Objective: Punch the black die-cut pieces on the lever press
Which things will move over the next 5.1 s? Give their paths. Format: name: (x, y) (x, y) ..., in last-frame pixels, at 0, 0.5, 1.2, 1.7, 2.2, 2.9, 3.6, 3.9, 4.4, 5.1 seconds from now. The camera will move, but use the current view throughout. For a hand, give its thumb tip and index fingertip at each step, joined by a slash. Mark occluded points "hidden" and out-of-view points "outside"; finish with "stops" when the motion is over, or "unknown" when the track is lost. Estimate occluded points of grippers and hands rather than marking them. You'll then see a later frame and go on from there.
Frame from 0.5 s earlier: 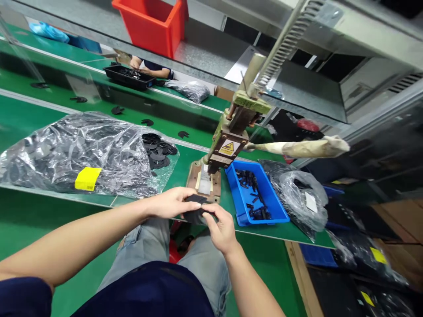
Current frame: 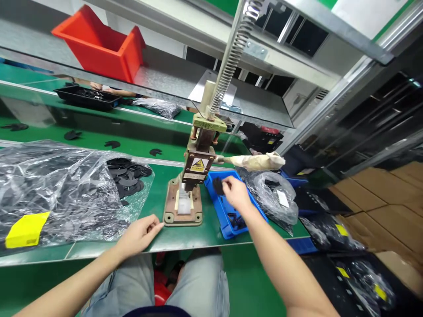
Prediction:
tape-wrapped press lever: (252, 162) (252, 162) (252, 162) (252, 162) (252, 162) (252, 162) (252, 161) (230, 183) (224, 192) (224, 191)
narrow black strip: hidden hidden hidden (236, 196) (230, 205) (193, 232) (181, 192) (182, 192) hidden hidden
left hand: (163, 223)/(157, 230) (164, 226)/(157, 233) (166, 230)/(159, 235) (166, 225)/(163, 228) (188, 226)/(187, 226) (192, 238)/(194, 231) (179, 193)/(181, 194) (181, 194)/(184, 196) (155, 177)/(155, 174) (153, 181)/(151, 174)

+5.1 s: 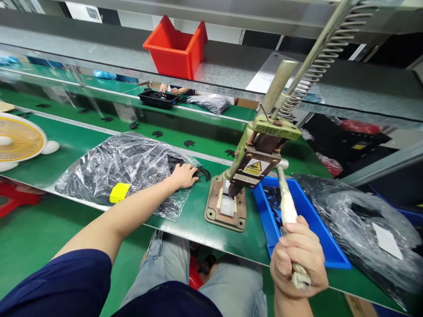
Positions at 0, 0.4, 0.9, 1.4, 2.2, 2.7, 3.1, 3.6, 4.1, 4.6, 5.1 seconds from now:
black crescent die-cut piece: (204, 173) (205, 174) (208, 173) (213, 188) (223, 188) (226, 190) hidden hidden hidden hidden hidden
black crescent die-cut piece: hidden hidden hidden hidden hidden hidden (200, 185) (216, 191) (212, 192) (221, 190) (222, 189)
left hand: (199, 177)/(197, 170) (206, 177)/(205, 171) (211, 174)/(210, 171) (212, 195)/(210, 192) (229, 195)/(223, 193) (223, 191)/(223, 189) (198, 189)/(199, 181) (219, 185)/(216, 189) (218, 185)/(214, 192) (225, 192)/(218, 192) (226, 193)/(216, 190)
right hand: (279, 247)/(281, 253) (280, 247)/(282, 253) (280, 248)/(282, 255) (278, 249)/(281, 255) (280, 251)/(282, 256) (277, 250)/(280, 254) (276, 239)/(279, 239) (277, 238)/(280, 240) (277, 239)/(280, 240) (278, 240)/(280, 239) (280, 241)/(280, 241)

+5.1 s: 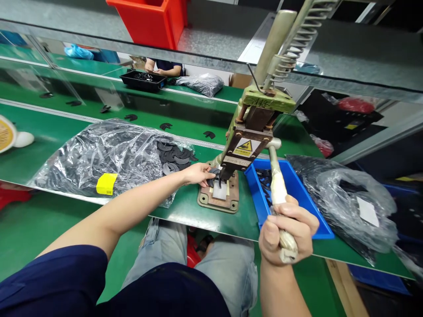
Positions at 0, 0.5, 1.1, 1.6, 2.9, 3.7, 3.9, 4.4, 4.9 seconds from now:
tape-wrapped press lever: (279, 189) (279, 189) (376, 151) stops
narrow black strip: (220, 181) (220, 181) (216, 192) (221, 213) (221, 211) hidden hidden hidden hidden
black crescent die-cut piece: (215, 173) (213, 177) (208, 190) (210, 214) (220, 217) hidden hidden hidden hidden
left hand: (219, 177)/(209, 175) (218, 179)/(211, 177) (213, 189)/(203, 188) (219, 210)/(209, 208) (208, 209)/(204, 212) (200, 215)/(192, 219) stops
right hand: (269, 220)/(270, 219) (271, 220)/(274, 219) (238, 196)/(242, 187) (217, 213)/(217, 211) (234, 213)/(231, 211) unknown

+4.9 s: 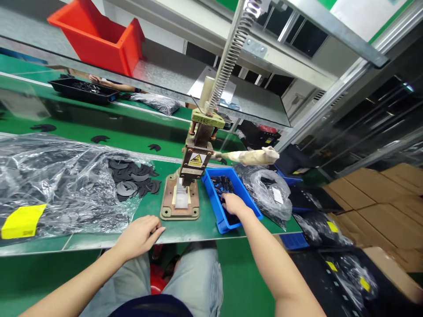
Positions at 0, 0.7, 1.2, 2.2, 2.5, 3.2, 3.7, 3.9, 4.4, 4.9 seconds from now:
tape-wrapped press lever: (249, 157) (249, 157) (249, 157) (233, 172) (218, 183) stops
narrow black strip: hidden (203, 215) (186, 223) (181, 187) (181, 185) hidden hidden hidden hidden hidden
left hand: (163, 228)/(156, 232) (186, 225)/(190, 215) (182, 227)/(183, 225) (178, 190)/(181, 191) (178, 190)/(181, 189) (148, 172)/(157, 170) (156, 169)/(156, 169) (154, 173)/(158, 170) (150, 175)/(161, 170) (161, 171)/(158, 171)
right hand: (219, 203)/(221, 197) (207, 218)/(203, 212) (192, 227)/(186, 219) (240, 175)/(243, 176) (217, 209)/(218, 216) stops

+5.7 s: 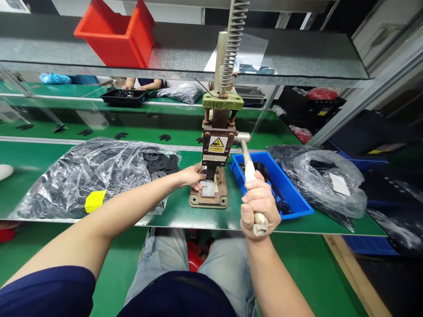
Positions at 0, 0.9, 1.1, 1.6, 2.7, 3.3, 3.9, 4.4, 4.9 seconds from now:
tape-wrapped press lever: (251, 174) (248, 172) (248, 172) (248, 172) (240, 174) (239, 172) (287, 128) stops
narrow black strip: hidden (207, 179) (207, 179) (207, 179) (207, 179) (207, 179) (201, 176) (205, 201) (200, 199)
black crescent die-cut piece: hidden (182, 176) (184, 175) (186, 172) (200, 173) (200, 175) (194, 177) (195, 201) (193, 201)
left hand: (210, 177)/(206, 175) (178, 182)/(187, 172) (184, 174)/(188, 172) (181, 175)/(184, 169) (203, 177)/(198, 177) (205, 178)/(199, 178) (199, 174)/(193, 179) (197, 194)/(192, 200) (195, 197)/(188, 197)
right hand: (243, 202)/(245, 210) (242, 202)/(245, 208) (242, 202)/(244, 208) (243, 202)/(244, 208) (239, 199)/(245, 207) (241, 198)/(246, 205) (247, 169)/(248, 158) (199, 201)/(200, 199) (202, 208)/(200, 206)

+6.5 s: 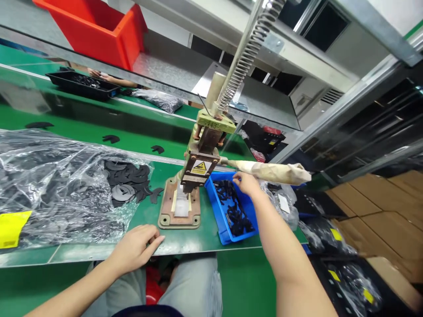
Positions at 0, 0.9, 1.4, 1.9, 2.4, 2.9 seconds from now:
narrow black strip: hidden hidden hidden (240, 200) (189, 234) (180, 240)
left hand: (161, 238)/(154, 243) (163, 241)/(156, 244) (162, 242)/(156, 244) (162, 239)/(158, 240) (188, 230)/(185, 232) (174, 235)/(178, 239)
right hand: (232, 180)/(235, 176) (226, 207)/(228, 201) (222, 212)/(224, 206) (239, 201)/(238, 198) (193, 241)/(192, 233) (189, 245)/(186, 239)

